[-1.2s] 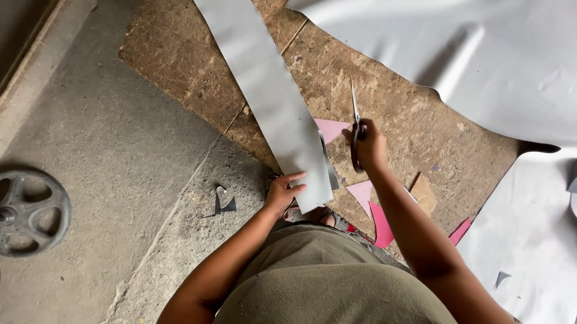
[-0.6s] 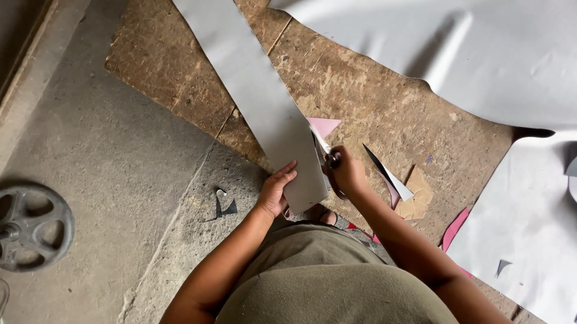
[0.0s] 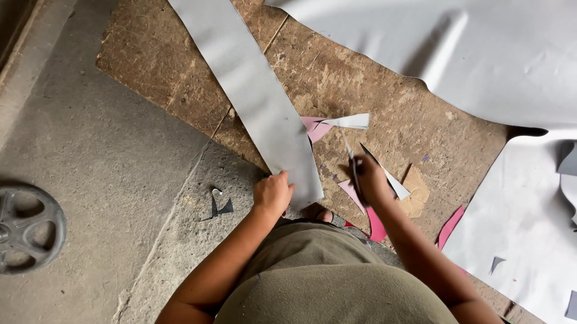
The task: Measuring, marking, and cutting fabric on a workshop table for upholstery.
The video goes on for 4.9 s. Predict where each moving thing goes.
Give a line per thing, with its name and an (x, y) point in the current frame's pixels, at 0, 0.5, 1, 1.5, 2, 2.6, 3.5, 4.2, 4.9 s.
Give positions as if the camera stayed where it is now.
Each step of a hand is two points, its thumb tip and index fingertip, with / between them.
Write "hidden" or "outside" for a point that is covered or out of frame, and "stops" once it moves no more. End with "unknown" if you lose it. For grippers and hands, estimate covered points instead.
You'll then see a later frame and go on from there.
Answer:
dark-handled scissors: (355, 174) (352, 199) (341, 197) (333, 193) (328, 187) (323, 176) (320, 165) (325, 152) (320, 149)
left hand: (295, 186)/(289, 178) (307, 169)/(313, 155) (310, 196)/(318, 178) (308, 201)/(319, 179) (311, 204)/(320, 180) stops
right hand: (341, 166)/(354, 160) (341, 201)/(350, 194) (330, 200)/(335, 199) (321, 188)/(324, 195) (315, 181)/(320, 191) (312, 168)/(318, 176) (304, 156)/(312, 166) (306, 147)/(318, 149) (300, 144)/(315, 151)

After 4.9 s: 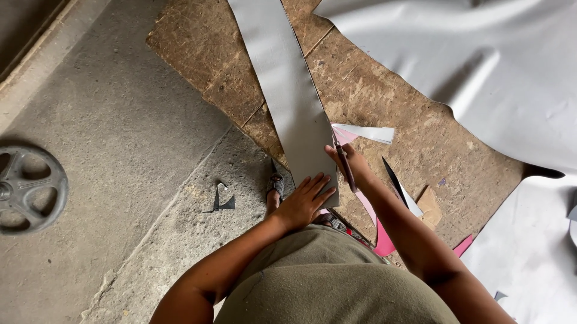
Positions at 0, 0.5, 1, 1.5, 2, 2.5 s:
dark-handled scissors: (342, 155) (377, 161) (377, 176) hidden hidden hidden
long light grey fabric strip: (286, 88) (282, 85) (286, 65) (414, 164) (462, 198) (475, 227)
left hand: (321, 210)/(336, 188) (299, 198)/(318, 183) (305, 156)/(311, 153) (438, 205)/(446, 178) (488, 249)/(495, 237) (561, 254)/(549, 273)
right hand: (323, 146)/(334, 156) (368, 171)/(384, 161) (427, 203)/(440, 203) outside outside outside

